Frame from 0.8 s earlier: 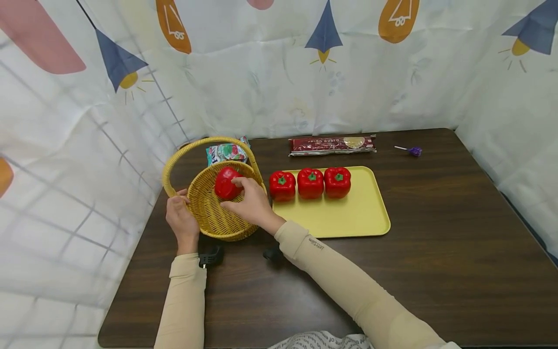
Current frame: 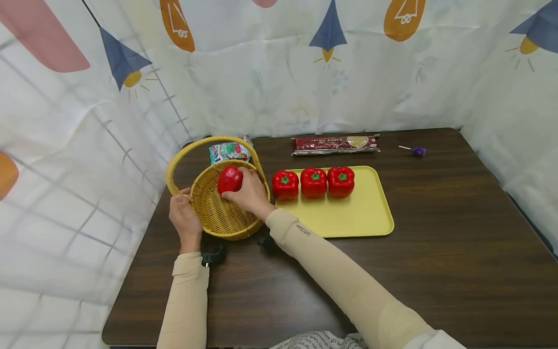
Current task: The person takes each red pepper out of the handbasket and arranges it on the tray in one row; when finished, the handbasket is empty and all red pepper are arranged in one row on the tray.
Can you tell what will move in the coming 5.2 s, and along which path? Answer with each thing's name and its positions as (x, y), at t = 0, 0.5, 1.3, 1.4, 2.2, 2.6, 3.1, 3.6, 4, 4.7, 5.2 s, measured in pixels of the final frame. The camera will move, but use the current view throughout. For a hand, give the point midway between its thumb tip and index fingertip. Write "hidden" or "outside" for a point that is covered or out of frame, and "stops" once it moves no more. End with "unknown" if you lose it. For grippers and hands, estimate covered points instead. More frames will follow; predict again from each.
red bell pepper: (230, 181) (228, 182) (226, 185) (225, 185) (218, 198) (216, 201) (223, 195) (228, 197) (235, 196) (275, 190) (310, 187)
right hand: (220, 181) (217, 180) (218, 180) (217, 180) (206, 191) (204, 193) (213, 190) (219, 192) (225, 193) (267, 187) (302, 184)

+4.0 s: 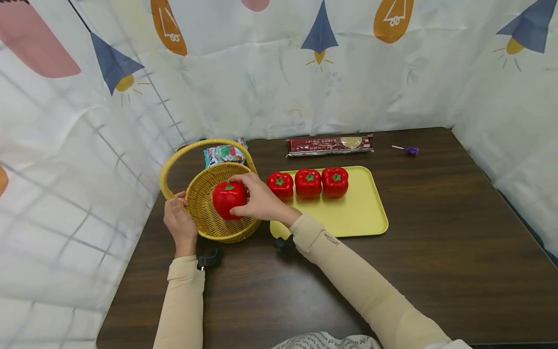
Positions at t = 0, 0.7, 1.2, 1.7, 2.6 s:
red bell pepper: (229, 199) (269, 191) (303, 188) (332, 174) hidden
right hand: (219, 196) (261, 189) (296, 185) (327, 171) unknown

